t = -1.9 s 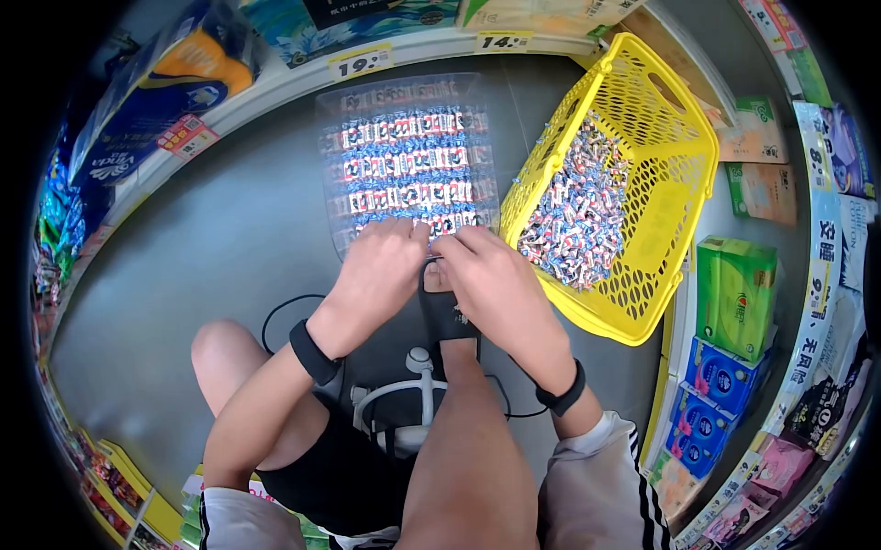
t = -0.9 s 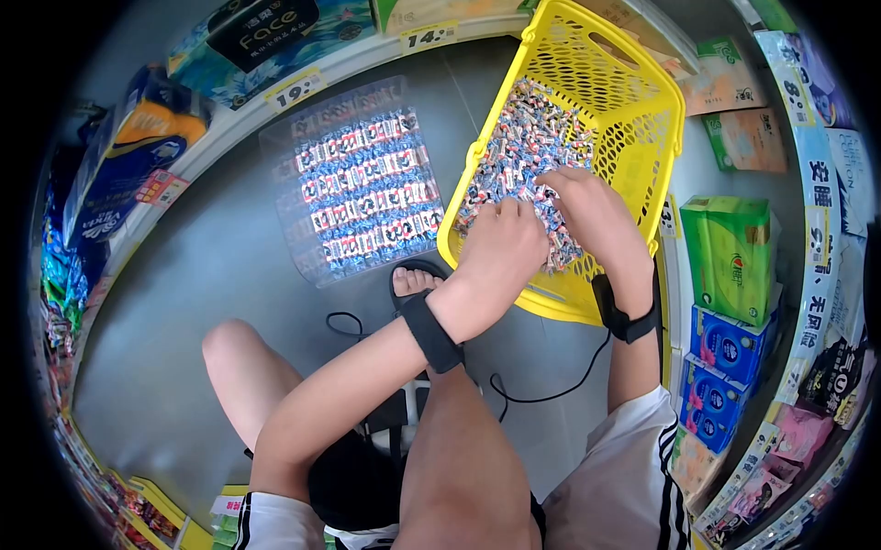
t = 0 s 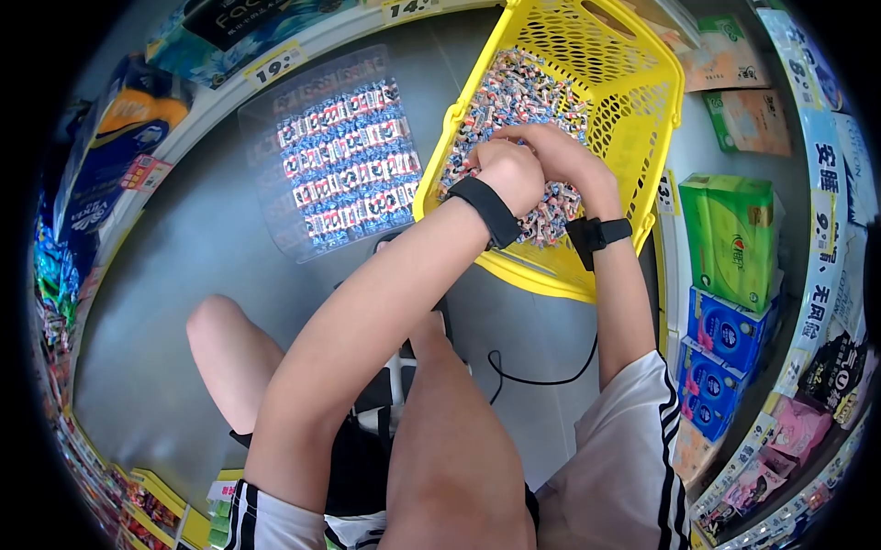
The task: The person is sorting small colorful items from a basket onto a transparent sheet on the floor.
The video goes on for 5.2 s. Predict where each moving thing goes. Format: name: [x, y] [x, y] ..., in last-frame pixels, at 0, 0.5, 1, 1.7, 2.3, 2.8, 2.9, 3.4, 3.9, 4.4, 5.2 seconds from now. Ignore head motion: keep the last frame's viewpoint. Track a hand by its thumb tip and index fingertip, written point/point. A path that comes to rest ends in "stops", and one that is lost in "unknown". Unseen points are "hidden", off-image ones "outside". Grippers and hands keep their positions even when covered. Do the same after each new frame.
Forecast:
small bunch of blue-and-white wrapped candies: hidden hidden [529, 142] [479, 158] [309, 171] [313, 172] [312, 180] [316, 190] stops
left hand: [512, 183]/[507, 176] [513, 186]/[506, 175] [506, 183]/[508, 169] [433, 190]/[446, 173] [290, 198]/[316, 176] [261, 187]/[282, 166] [265, 194]/[280, 180] [300, 229]/[306, 224] [303, 236]/[308, 222] [306, 233]/[311, 223] [306, 238]/[313, 216]
right hand: [528, 154]/[497, 136] [520, 149]/[501, 137] [530, 147]/[521, 137] [481, 161]/[468, 140] [334, 168]/[323, 151] [325, 174]/[330, 165] [328, 179]/[334, 176] [323, 188]/[329, 179] [316, 189]/[323, 176] [318, 186]/[322, 176] [323, 186]/[326, 180]

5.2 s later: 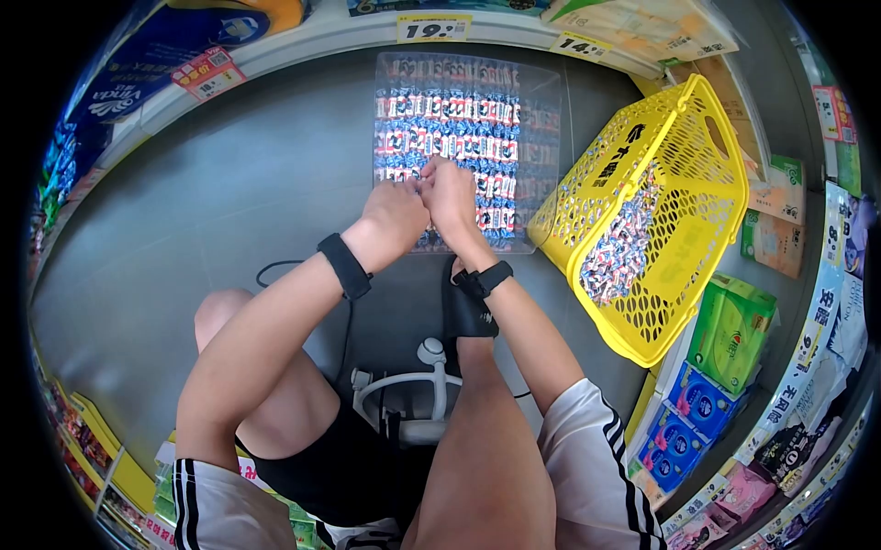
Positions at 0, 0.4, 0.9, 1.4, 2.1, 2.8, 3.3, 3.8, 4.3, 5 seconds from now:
left hand: [396, 229]/[406, 206] [396, 228]/[406, 203] [399, 228]/[407, 206] [400, 225]/[411, 194] [410, 239]/[416, 219] [412, 241]/[413, 223] [438, 219]/[454, 205] [579, 287]/[594, 267] [633, 254]/[646, 254] [608, 247]/[605, 239]
right hand: [425, 179]/[428, 172] [435, 168]/[434, 147] [431, 171]/[418, 137] [447, 178]/[445, 158] [449, 203]/[441, 193] [453, 207]/[442, 194] [484, 246]/[483, 234] [604, 298]/[604, 299] [648, 259]/[644, 255] [605, 279]/[589, 253]

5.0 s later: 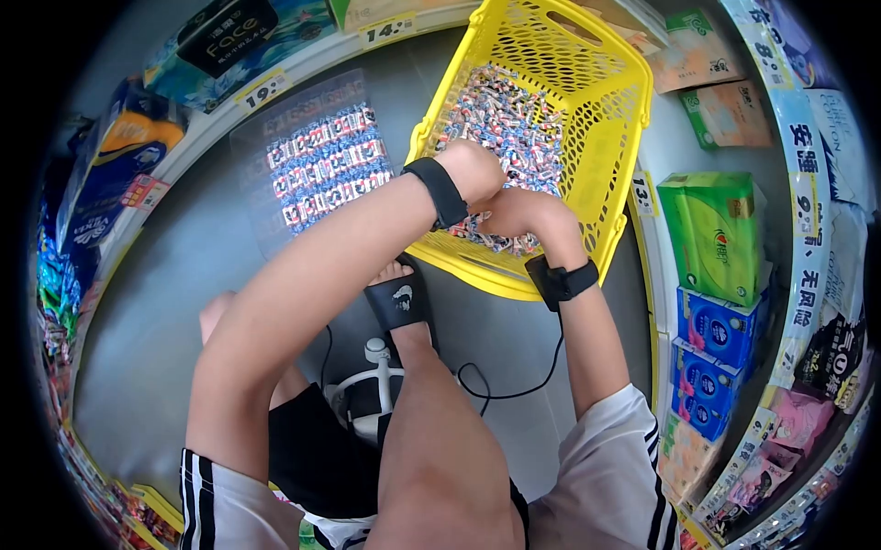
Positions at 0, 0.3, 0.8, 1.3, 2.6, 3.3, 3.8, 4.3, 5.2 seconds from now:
small bunch of blue-and-white wrapped candies: hidden hidden [499, 212] [513, 202] [283, 190] [311, 200] [316, 205] [307, 203] hidden
left hand: [474, 193]/[471, 186] [471, 192]/[469, 187] [476, 191]/[470, 186] [472, 187]/[481, 185] [260, 192]/[263, 183] [283, 222]/[288, 220] [295, 241]/[300, 232] [292, 235]/[298, 223] [347, 197]/[360, 185]
right hand: [487, 225]/[470, 208] [498, 224]/[468, 208] [517, 224]/[478, 207] [509, 219]/[495, 193] [286, 192]/[289, 184] [313, 203]/[319, 198] [317, 204]/[323, 192] [308, 204]/[312, 193] [400, 227]/[403, 196]

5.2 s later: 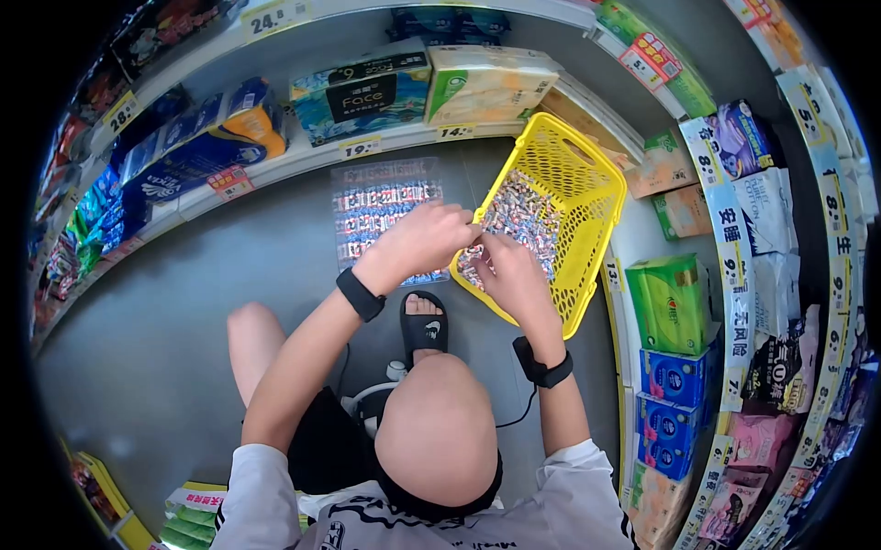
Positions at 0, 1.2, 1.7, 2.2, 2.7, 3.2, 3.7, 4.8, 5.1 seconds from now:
small bunch of blue-and-white wrapped candies: hidden hidden [519, 268] [523, 264] [526, 235] [413, 215] [376, 237] [377, 244] [376, 246]
left hand: [454, 236]/[462, 232] [517, 261]/[509, 259] [503, 266]/[510, 265] [498, 267]/[507, 262] [501, 237]/[514, 228] [417, 234]/[406, 216] [380, 257]/[377, 240] [384, 273]/[371, 254] [384, 274]/[371, 257]
right hand: [478, 259]/[482, 244] [520, 274]/[513, 261] [527, 275]/[512, 267] [536, 272]/[516, 253] [532, 240]/[508, 216] [417, 202]/[400, 201] [377, 232]/[373, 229] [381, 240]/[378, 231] [375, 245]/[378, 233]

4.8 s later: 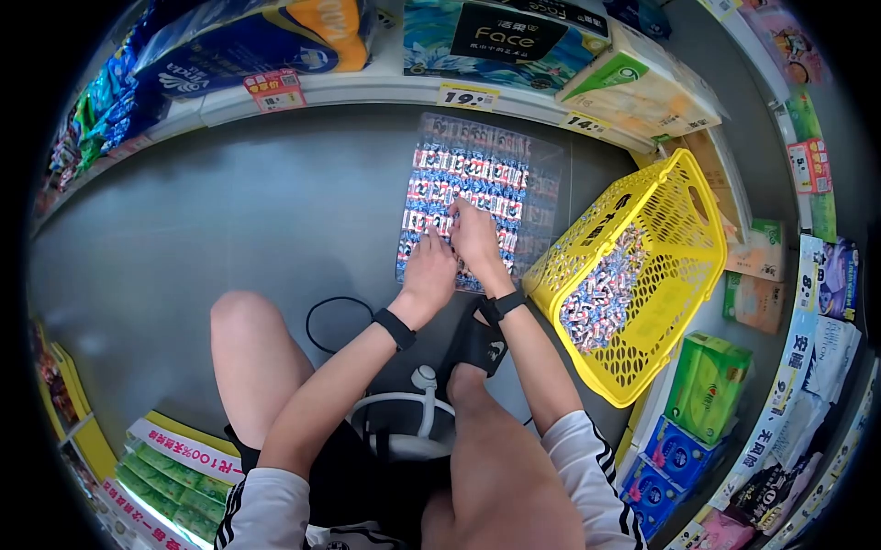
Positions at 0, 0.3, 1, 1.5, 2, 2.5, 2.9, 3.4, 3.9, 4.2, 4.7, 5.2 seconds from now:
small bunch of blue-and-white wrapped candies: hidden hidden hidden hidden hidden hidden hidden [616, 302] [595, 310] [595, 318] [616, 315] [629, 280]
left hand: [447, 264]/[437, 236] [446, 264]/[436, 238] [445, 260]/[431, 228] [444, 260]/[434, 226] [451, 252]/[451, 237] [499, 250]/[503, 238] [618, 290]/[618, 279] [611, 292]/[608, 286] [592, 313]/[595, 312] [587, 317]/[584, 310] [601, 325]/[600, 308] [628, 283]/[643, 251]
right hand: [455, 222]/[454, 209] [446, 226]/[455, 212] [449, 223]/[455, 209] [446, 222]/[454, 209] [467, 228]/[473, 226] [522, 261]/[525, 242] [616, 302]/[624, 289] [616, 315]/[618, 298] [588, 310]/[588, 303] [592, 331]/[594, 331] [624, 324]/[612, 305] [638, 284]/[626, 262]

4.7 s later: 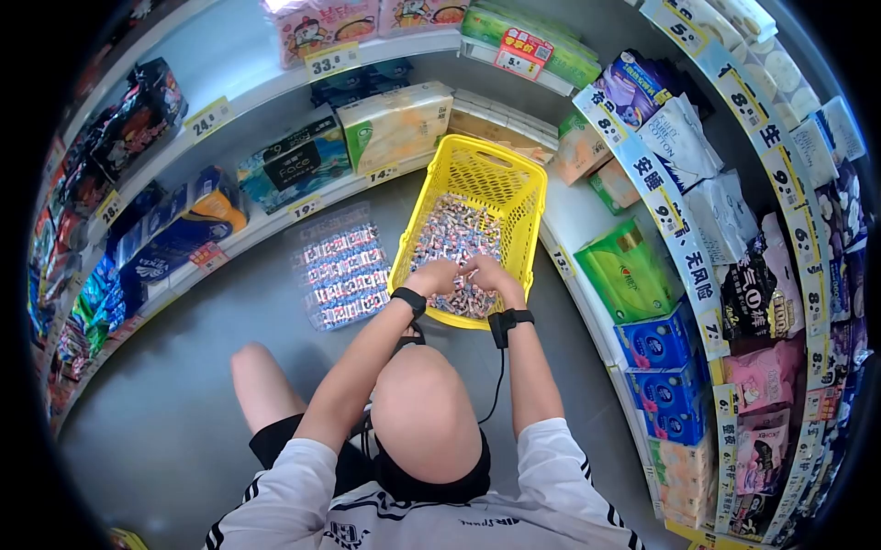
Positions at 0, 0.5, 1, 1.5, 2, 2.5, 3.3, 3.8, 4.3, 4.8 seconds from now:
small bunch of blue-and-white wrapped candies: [464, 272] [405, 242] [319, 254] [323, 280] [347, 285] [348, 286] hidden hidden hidden hidden
left hand: [451, 285]/[448, 276] [403, 244]/[397, 222] [324, 264]/[307, 236] [320, 296]/[313, 280] [352, 317]/[346, 304] [356, 302]/[334, 287] [348, 304]/[336, 286] [342, 302]/[337, 284] [395, 267]/[396, 250] [413, 265]/[420, 257]
right hand: [477, 275]/[461, 269] [413, 240]/[399, 234] [315, 255]/[311, 245] [329, 275]/[323, 267] [346, 281]/[343, 275] [346, 281]/[348, 268] [340, 279]/[334, 269] [369, 264]/[364, 254] [437, 267]/[433, 254] [457, 273]/[457, 260]

